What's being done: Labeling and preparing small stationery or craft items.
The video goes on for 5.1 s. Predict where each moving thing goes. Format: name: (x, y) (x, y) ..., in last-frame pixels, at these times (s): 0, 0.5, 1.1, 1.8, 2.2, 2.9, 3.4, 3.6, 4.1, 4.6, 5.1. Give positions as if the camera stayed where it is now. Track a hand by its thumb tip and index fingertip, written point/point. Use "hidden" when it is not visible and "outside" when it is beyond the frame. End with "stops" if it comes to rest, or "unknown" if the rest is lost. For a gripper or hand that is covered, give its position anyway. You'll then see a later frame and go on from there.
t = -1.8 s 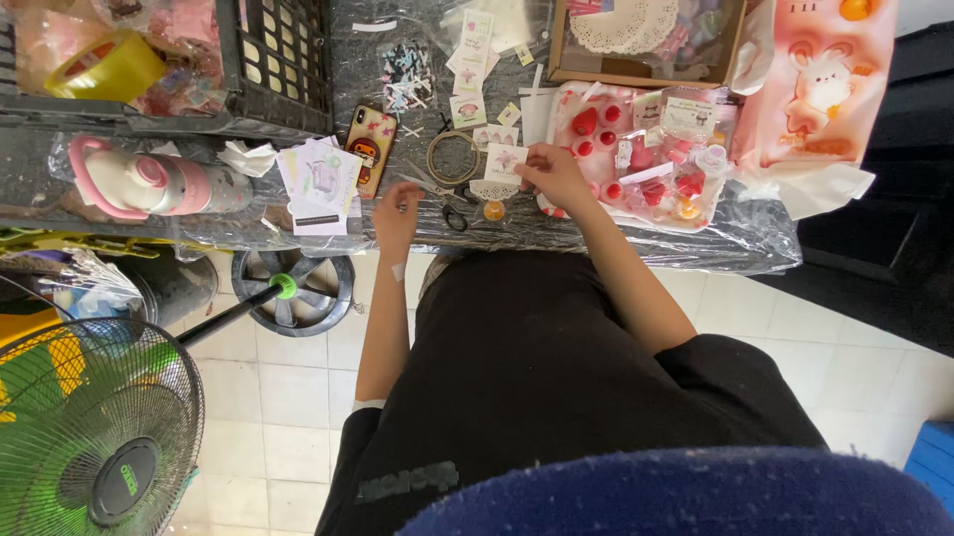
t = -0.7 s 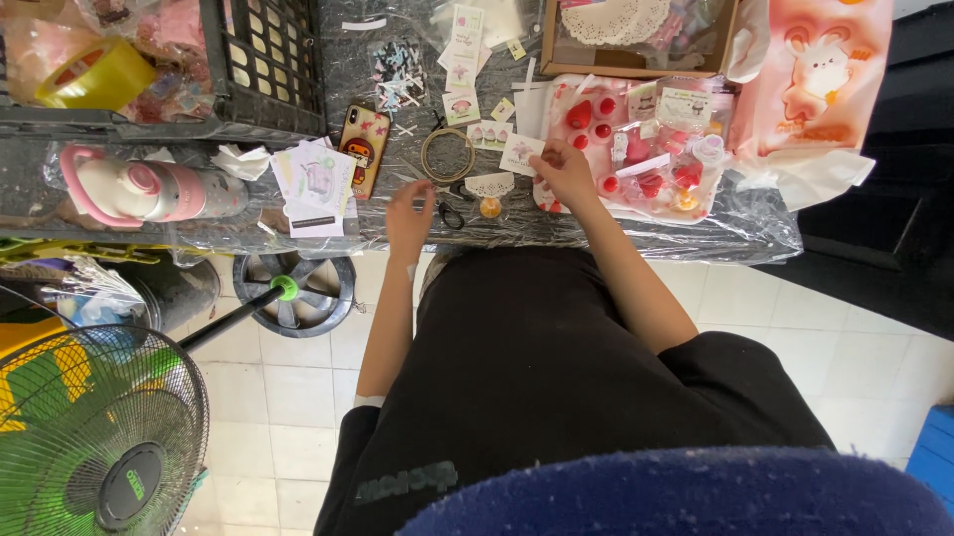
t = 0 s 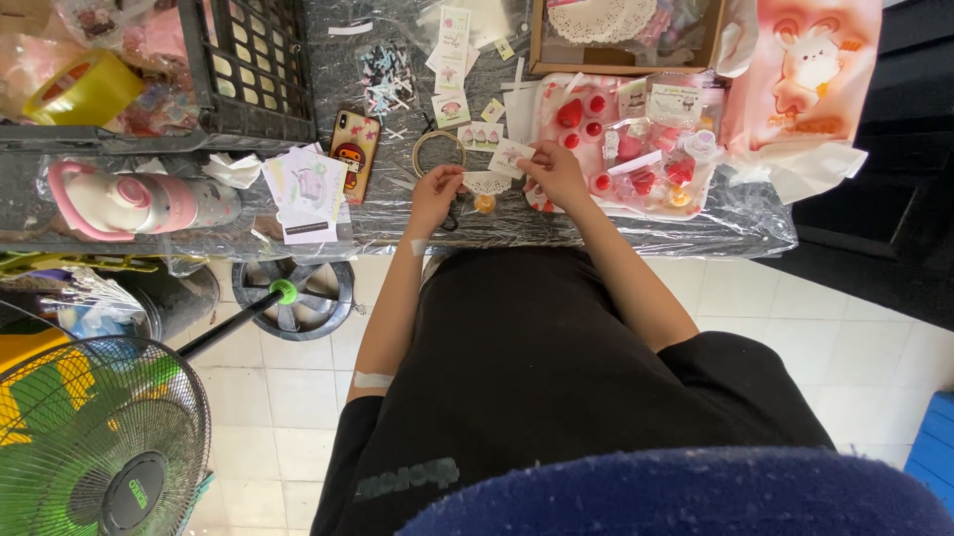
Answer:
small white printed card: (511, 158) (491, 167) (484, 169) (461, 147) (393, 86) (450, 71) (577, 117) (595, 119) (582, 102) (523, 100) (439, 95)
paper doily piece with orange seal: (484, 188) (487, 188) (485, 188) (467, 171) (407, 119) (455, 105) (563, 143) (583, 145) (568, 129) (520, 129) (444, 124)
left hand: (459, 177)/(463, 172) (468, 184)/(463, 168) (468, 181)/(463, 169) (451, 167)/(455, 160) (387, 117)/(395, 110) (437, 99)/(446, 102) (550, 132)/(551, 137) (569, 134)/(574, 135) (555, 122)/(556, 122) (507, 125)/(510, 128) (423, 118)/(433, 120)
right hand: (521, 164)/(522, 152) (499, 167)/(508, 160) (492, 169)/(499, 165) (479, 158)/(480, 151) (422, 99)/(420, 87) (468, 88)/(469, 88) (583, 139)/(585, 146) (602, 143)/(602, 146) (591, 122)/(592, 128) (539, 117)/(537, 114) (459, 108)/(460, 104)

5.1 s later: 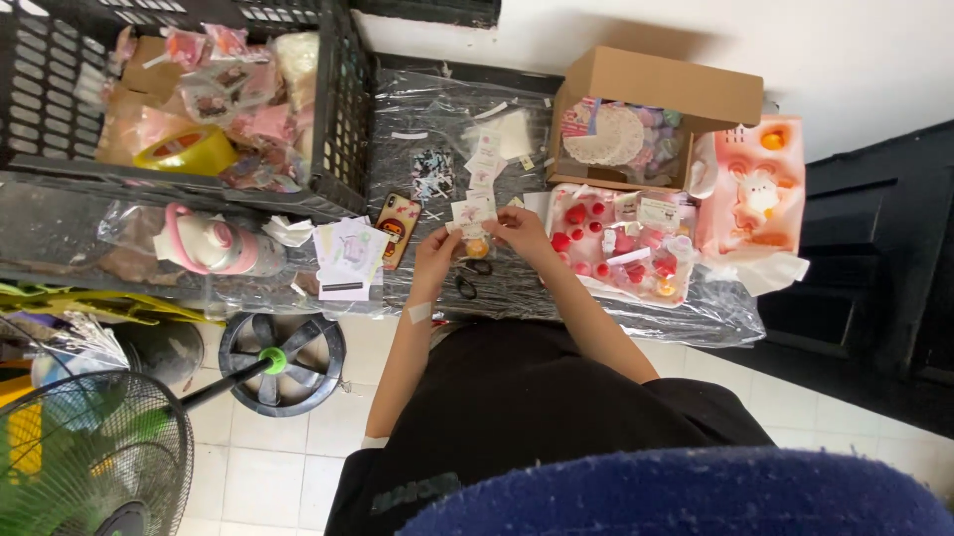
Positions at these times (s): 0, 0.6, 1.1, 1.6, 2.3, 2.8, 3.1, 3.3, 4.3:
small white printed card: (471, 213) (422, 200) (434, 214) (441, 230) (376, 214) (375, 207) (373, 211) (372, 209) hidden
paper doily piece with orange seal: (474, 235) (410, 220) (385, 243) (376, 225) (388, 228) stops
thin roll of white tape: (450, 241) (450, 241) (450, 241) (450, 241) (450, 241) (456, 229) (467, 218) (464, 213) (423, 219)
left hand: (457, 230)/(464, 231) (409, 218)/(417, 219) (386, 248)/(388, 251) (390, 235)/(386, 218) (366, 222)/(370, 215) (373, 220)/(369, 213) (368, 221)/(369, 212) (371, 224)/(372, 212) (405, 229)/(404, 217)
right hand: (487, 224)/(487, 220) (433, 214)/(435, 204) (440, 223)/(442, 226) (447, 240)/(454, 233) (486, 229)/(488, 221) (467, 227)/(477, 221) (480, 218)/(488, 214) (478, 216)/(485, 207) (433, 208)/(440, 197)

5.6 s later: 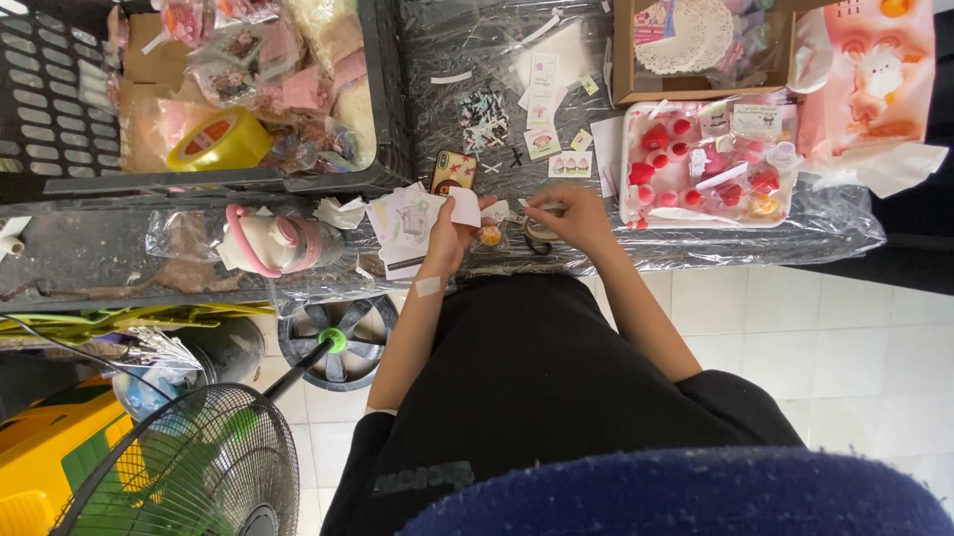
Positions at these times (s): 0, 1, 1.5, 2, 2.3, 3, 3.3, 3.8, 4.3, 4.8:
thin roll of white tape: (543, 225) (559, 242) (556, 242) (557, 240) (556, 240) (554, 240) (556, 239) (547, 237) (528, 255) (526, 243)
left hand: (450, 197)/(478, 193) (467, 201)/(464, 188) (478, 205)/(470, 193) (484, 202)/(477, 191) (483, 204)/(476, 192) (482, 206)/(476, 195) (482, 204)/(475, 194) (450, 194)/(456, 196) (470, 197)/(498, 185) (459, 172)/(493, 196)
right hand: (529, 212)/(534, 205) (537, 223)/(542, 221) (536, 224)/(540, 221) (535, 224)/(540, 221) (535, 223)/(540, 219) (531, 220)/(536, 219) (531, 220)/(533, 219) (517, 224)/(516, 221) (491, 237)/(488, 238) (484, 223)/(483, 220)

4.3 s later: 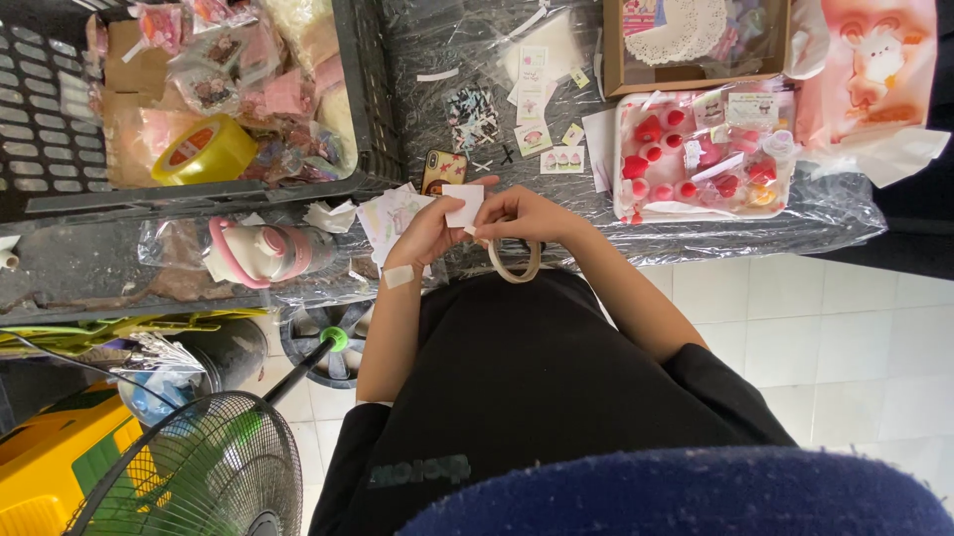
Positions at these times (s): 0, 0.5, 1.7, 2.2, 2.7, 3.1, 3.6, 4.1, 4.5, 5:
small white printed card: (462, 205) (466, 202) (467, 205) (480, 202) (482, 202) (479, 199) (480, 200) (479, 203) (479, 199) (469, 202)
thin roll of white tape: (514, 256) (511, 245) (512, 241) (524, 236) (526, 234) (533, 234) (533, 233) (535, 235) (519, 237) (515, 226)
left hand: (460, 198)/(489, 185) (449, 174)/(485, 196) (447, 175)/(494, 210) (472, 213)/(489, 217) (463, 205)/(473, 201) (460, 202)/(474, 190) (461, 205)/(476, 192) (477, 217)/(481, 202) (476, 206)/(479, 193) (476, 200)/(480, 195)
right hand: (482, 238)/(480, 239) (473, 225)/(473, 221) (465, 229)/(478, 222) (480, 225)/(494, 215) (504, 218)/(502, 218) (508, 210)/(512, 223) (508, 212)/(511, 225) (510, 213)/(519, 227) (510, 208)/(511, 215) (514, 206)/(515, 195)

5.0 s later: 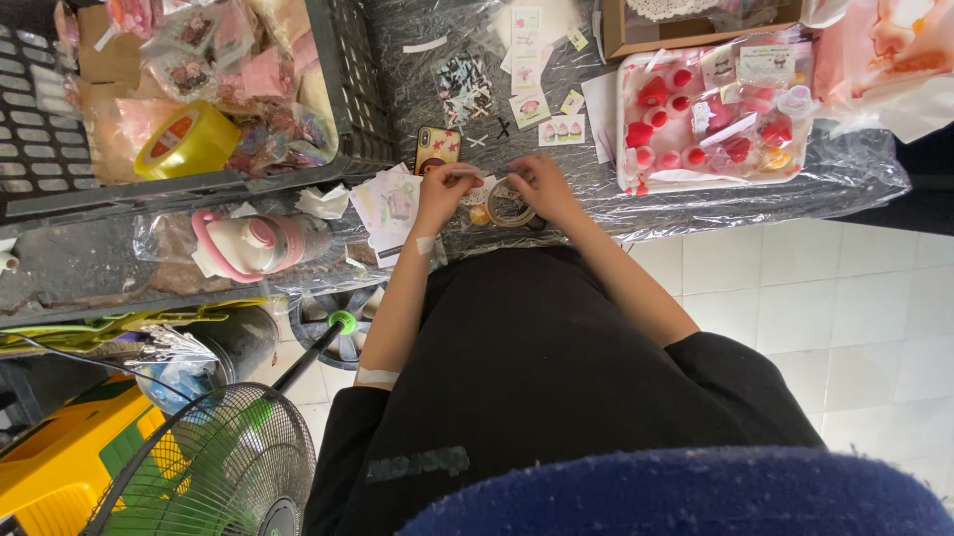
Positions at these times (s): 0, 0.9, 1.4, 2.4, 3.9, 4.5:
small white printed card: (465, 177) (459, 169) (461, 167) (467, 166) (443, 174) (450, 187)
thin roll of white tape: (511, 201) (502, 179) stops
black-handled scissors: (531, 216) (576, 205) (529, 190) (517, 184) (491, 221) (488, 229)
left hand: (472, 175)/(476, 169) (465, 170)/(466, 164) (466, 168)/(468, 163) (466, 168)/(466, 163) (453, 188)/(452, 181) (463, 196)/(460, 186)
right hand: (511, 179)/(512, 168) (588, 225)/(594, 197) (550, 203)/(547, 176) (539, 198)/(533, 173) (495, 238)/(489, 234) (486, 244)/(481, 231)

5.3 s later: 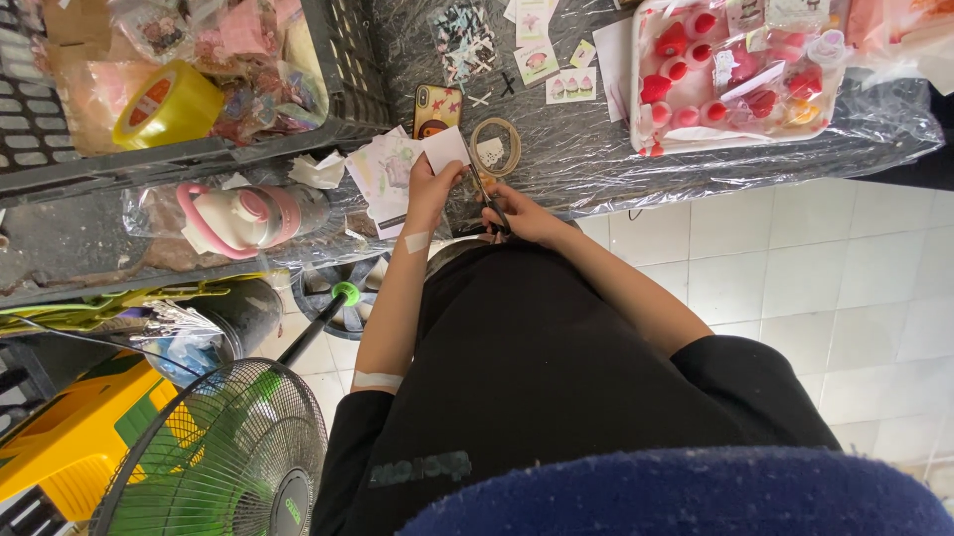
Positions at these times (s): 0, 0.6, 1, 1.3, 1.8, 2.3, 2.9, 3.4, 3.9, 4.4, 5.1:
small white printed card: (446, 150) (446, 150) (438, 146) (444, 144) (496, 121) (574, 103) (617, 105) stops
thin roll of white tape: (495, 146) (495, 146) (495, 146) (495, 146) (495, 146) (495, 146) (495, 146) (513, 117) (576, 88) (623, 87) (616, 90)
black-handled scissors: (484, 197) (485, 197) (522, 158) (531, 129) (556, 128) stops
left hand: (458, 161)/(454, 148) (460, 161)/(456, 151) (452, 157)/(449, 144) (458, 156)/(453, 142) (487, 140)/(494, 121) (563, 128)/(565, 123) (520, 134)/(516, 117) (523, 142)/(521, 132) (614, 95)/(607, 66) (611, 83)/(615, 76) (600, 106)/(594, 108)
right hand: (483, 211)/(479, 200) (484, 211)/(479, 198) (524, 182)/(526, 153) (529, 155)/(539, 129) (526, 120)/(520, 125) (594, 103)/(589, 107) (621, 110)/(634, 108) (620, 103)/(632, 103) (619, 97)/(615, 68) (668, 89)/(656, 63) (626, 89)/(632, 82)

